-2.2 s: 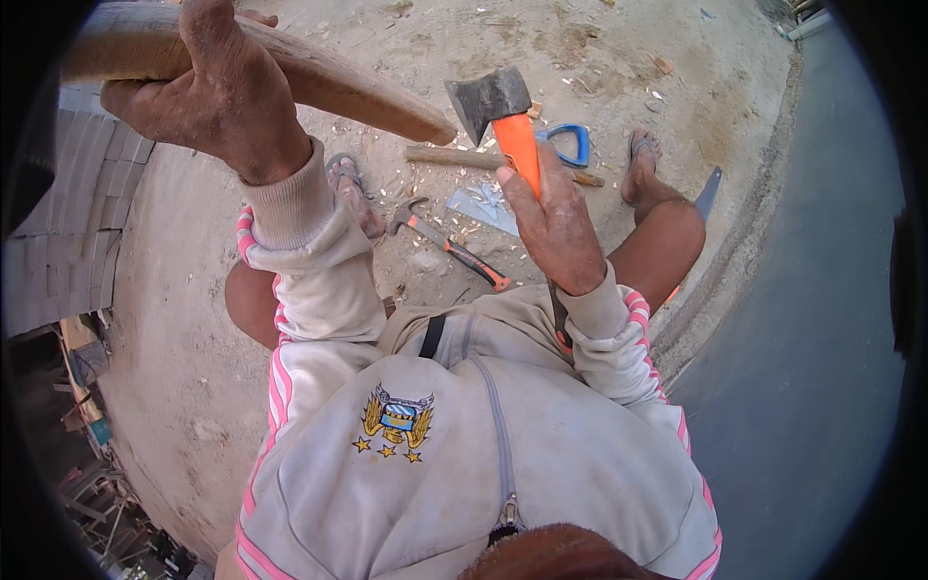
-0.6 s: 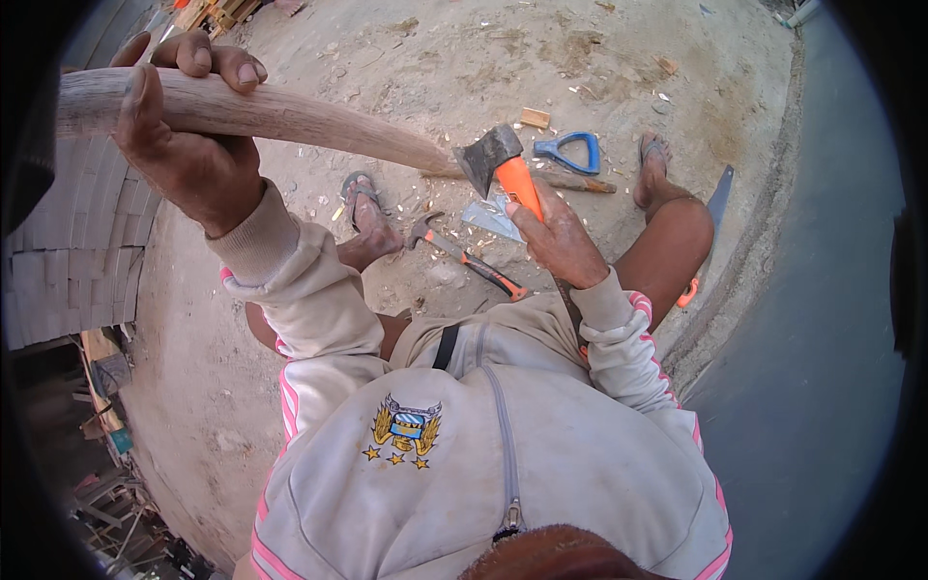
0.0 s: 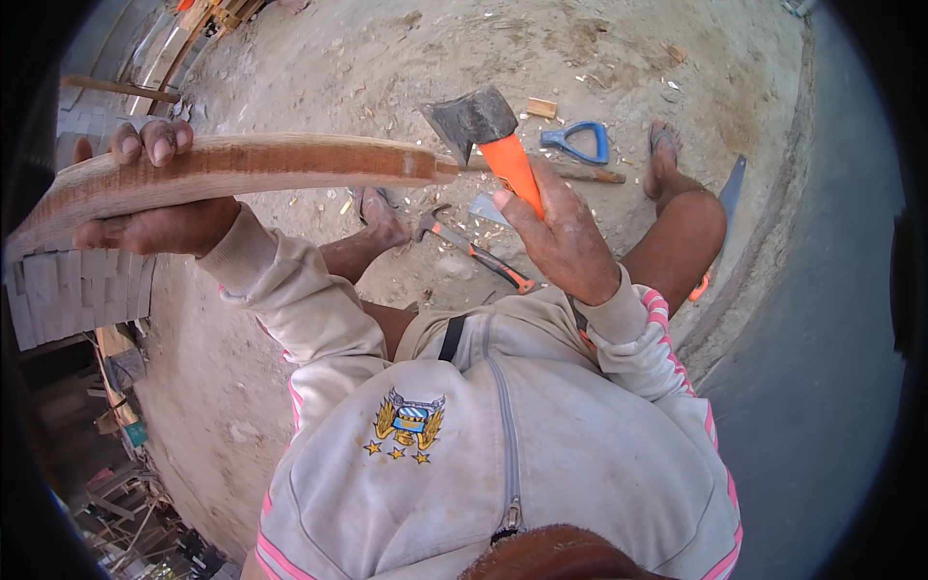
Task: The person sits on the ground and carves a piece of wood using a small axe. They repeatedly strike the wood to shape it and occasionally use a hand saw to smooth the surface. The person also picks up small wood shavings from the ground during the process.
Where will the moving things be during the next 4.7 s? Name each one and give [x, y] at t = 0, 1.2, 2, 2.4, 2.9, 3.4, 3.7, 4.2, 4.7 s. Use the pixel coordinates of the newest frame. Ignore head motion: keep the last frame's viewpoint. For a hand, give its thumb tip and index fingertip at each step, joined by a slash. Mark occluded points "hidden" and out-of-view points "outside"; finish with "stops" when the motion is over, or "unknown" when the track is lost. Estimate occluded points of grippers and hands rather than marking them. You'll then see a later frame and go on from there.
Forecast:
shovel with carved wooden shaft: [203, 168] [213, 143] [207, 131] [206, 110] [207, 112] [191, 113] [175, 124] [202, 155] [198, 165]
small axe with orange and black handle: [518, 181] [535, 159] [529, 190] [506, 170] [506, 157] [511, 147] [519, 173] [501, 146] [517, 162]
left hand: [81, 274]/[87, 149] [82, 224]/[122, 101] [56, 188]/[106, 98] [87, 140]/[121, 99] [75, 142]/[99, 122] [69, 122]/[80, 126] [59, 220]/[99, 100] [87, 260]/[128, 150] [83, 287]/[116, 167]
right hand: [504, 196]/[516, 164] [504, 177]/[526, 144] [521, 196]/[536, 183] [501, 185]/[520, 165] [509, 173]/[523, 155] [504, 164]/[517, 144] [509, 190]/[516, 190] [483, 163]/[501, 137] [504, 181]/[521, 159]

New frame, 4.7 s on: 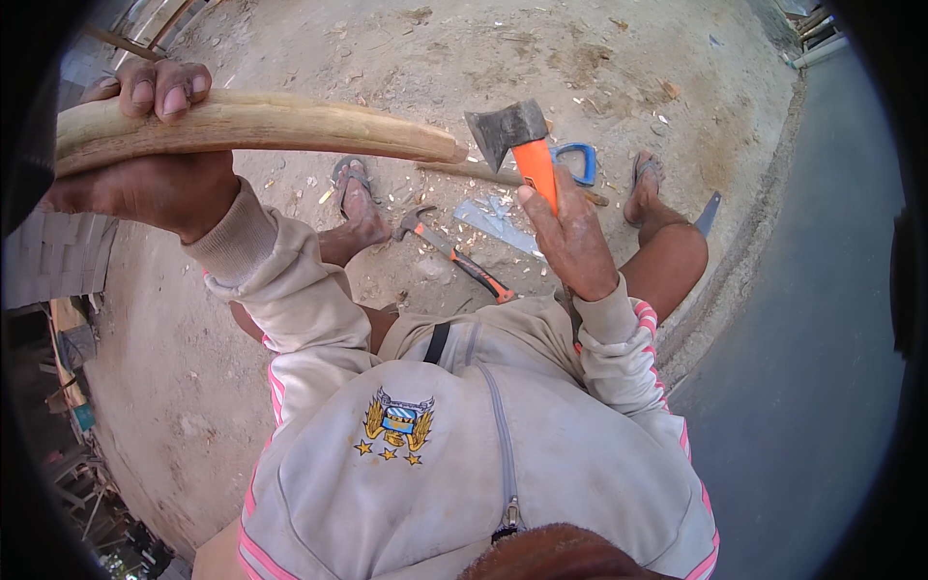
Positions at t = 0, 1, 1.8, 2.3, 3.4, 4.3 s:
shovel with carved wooden shaft: [210, 122] [274, 132] [246, 166] [247, 162] [250, 93] [295, 136]
small axe with orange and black handle: [538, 177] [526, 174] [511, 198] [511, 208] [554, 174] [539, 257]
left hand: [47, 258]/[113, 103] [68, 212]/[170, 85] [75, 166]/[102, 210] [62, 195]/[89, 201] [79, 192]/[175, 53] [171, 163]/[182, 160]
right hand: [525, 193]/[540, 175] [508, 206]/[525, 178] [501, 218]/[519, 186] [508, 219]/[524, 201] [531, 190]/[550, 165] [537, 272]/[545, 255]

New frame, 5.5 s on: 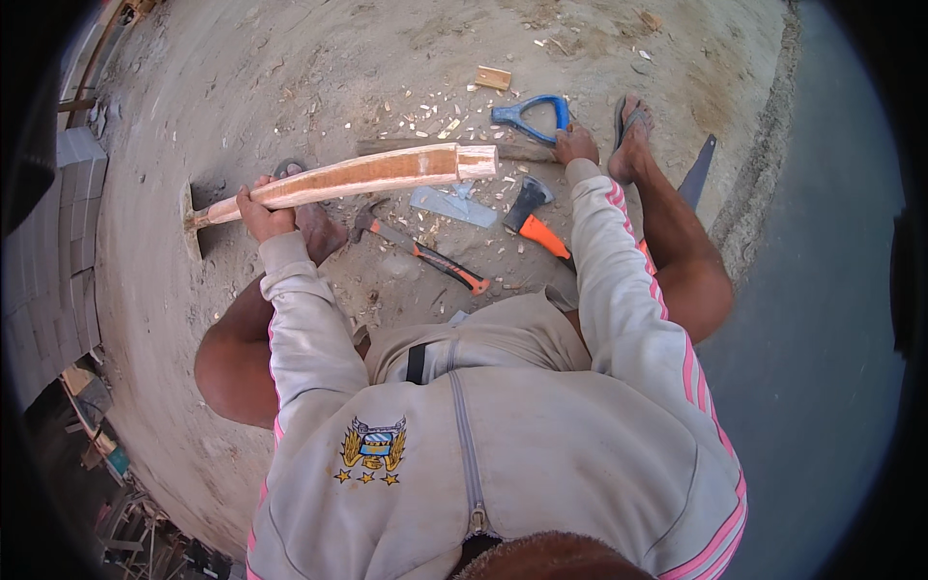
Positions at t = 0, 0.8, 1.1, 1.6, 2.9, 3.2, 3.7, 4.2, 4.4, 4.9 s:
shovel with carved wooden shaft: [331, 181] [320, 160] [316, 162] [326, 162] [327, 195] [308, 195] [303, 189] [303, 183] [297, 198] [279, 236]
blue plastic D-grip: [534, 117] [602, 144] [582, 187] [572, 175] [538, 144] [546, 111] [526, 107] [483, 16] [443, 40] [495, 36]
left hand: [241, 192]/[254, 189] [226, 188]/[243, 182] [229, 191]/[244, 182] [233, 185]/[244, 183] [241, 206]/[248, 207] [211, 237]/[226, 228] [220, 229]/[238, 223] [238, 232]/[260, 205] [253, 217]/[264, 199] [322, 182]/[373, 142]
right hand: [552, 135]/[562, 130] [670, 113]/[663, 103] [659, 158]/[657, 157] [654, 149]/[653, 140] [620, 98]/[611, 98] [617, 66]/[611, 53] [585, 63]/[599, 50] outside outside outside

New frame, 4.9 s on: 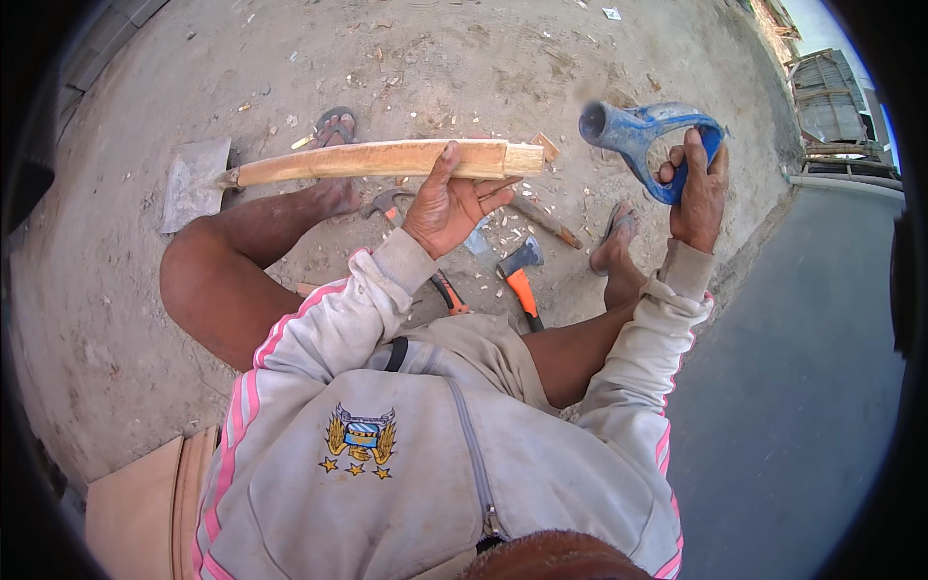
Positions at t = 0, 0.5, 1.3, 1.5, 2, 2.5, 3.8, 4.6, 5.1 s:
shovel with carved wooden shaft: [362, 159] [392, 164] [385, 172] [391, 170] [365, 117] [357, 128] [372, 128] [373, 132] [377, 149]
small axe with orange and black handle: [522, 293] [522, 293] [522, 293] [522, 293] [522, 293] [522, 293] [585, 263] [595, 245] [723, 320]
blue plastic D-grip: [650, 142] [604, 181] [588, 192] [588, 191] [547, 241] [434, 273] [443, 263] stops
left hand: [450, 142]/[492, 141] [494, 164]/[510, 159] [505, 177]/[518, 174] [500, 171]/[517, 175] [305, 119]/[329, 119] [277, 130]/[306, 123] [279, 134]/[309, 124] [285, 131]/[316, 126] [306, 139]/[323, 137]
right hand: [689, 133]/[688, 133] [645, 180]/[654, 167] [631, 190]/[638, 180] [628, 189]/[638, 182] [565, 229]/[573, 234] [456, 264]/[464, 273] [598, 240]/[581, 252] [601, 220]/[593, 229] [750, 305]/[733, 316]

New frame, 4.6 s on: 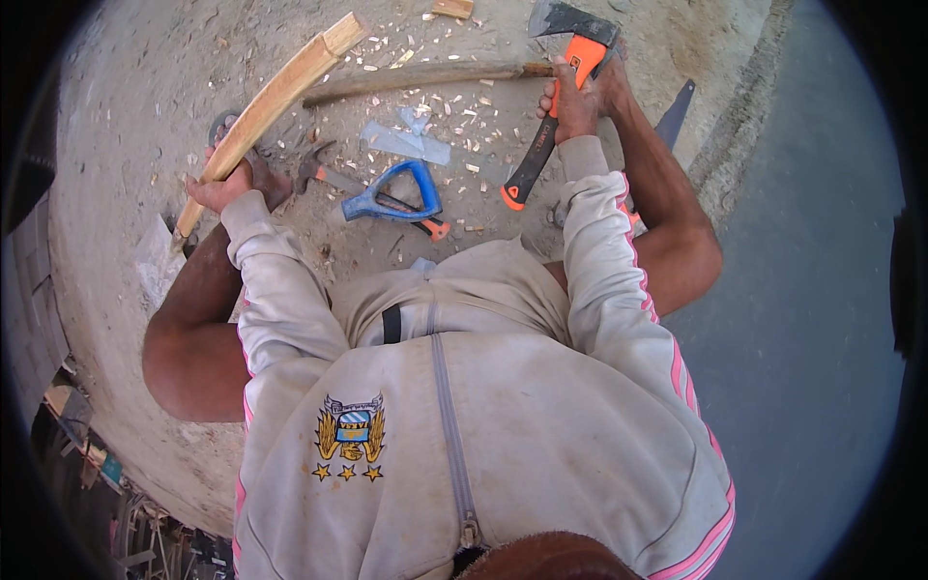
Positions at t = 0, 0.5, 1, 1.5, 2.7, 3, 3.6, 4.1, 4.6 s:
shovel with carved wooden shaft: [264, 110] [284, 117] [267, 116] [265, 130] [283, 118] stops
small axe with orange and black handle: [566, 93] [778, 185] [745, 201] [722, 205] [725, 197] [720, 201] [721, 201] [716, 205] [714, 205]
old brown wooden stick: [428, 74] [428, 74] [428, 74] [428, 74] [410, 34] [383, 28] [359, 35] stops
left hand: [185, 180]/[209, 150] [212, 165]/[227, 148] [213, 161]/[229, 149] [241, 139]/[264, 153] [380, 65]/[361, 54] [355, 69]/[342, 58] [444, 119]/[441, 81] [422, 96]/[421, 72] [409, 100]/[405, 78]
right hand: [559, 59]/[557, 73] [813, 156]/[791, 170] [800, 175]/[783, 183] [804, 176]/[784, 175] [787, 174]/[768, 174] [786, 177]/[768, 178] stops

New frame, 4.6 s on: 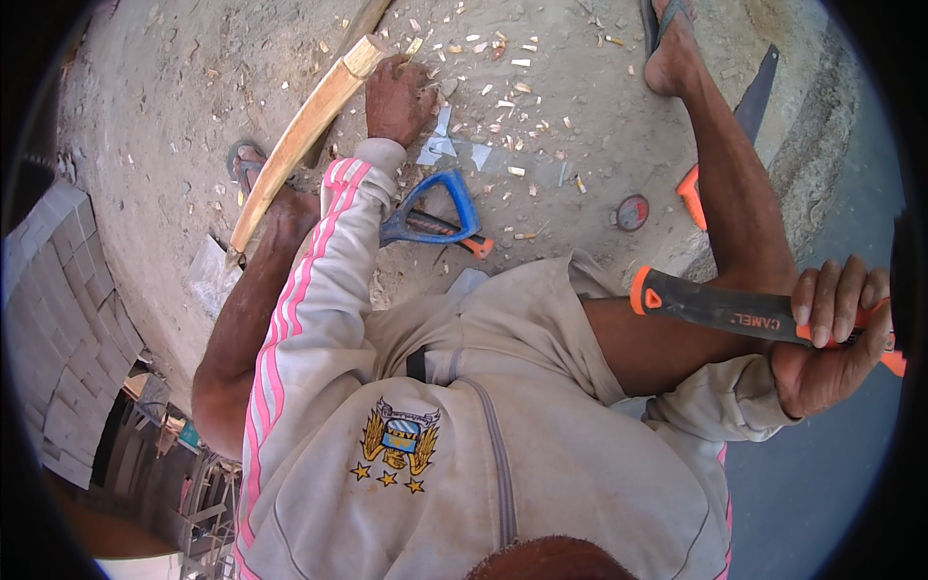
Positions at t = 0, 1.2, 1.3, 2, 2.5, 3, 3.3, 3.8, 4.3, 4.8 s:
left hand: [433, 94]/[424, 70] [436, 145]/[427, 127] [439, 141]/[430, 126] [493, 113]/[489, 86] [531, 122]/[511, 78] [529, 134]/[519, 107] [539, 110]/[530, 88] [513, 98]/[505, 76] [519, 79]/[507, 73] [550, 92]/[539, 84]

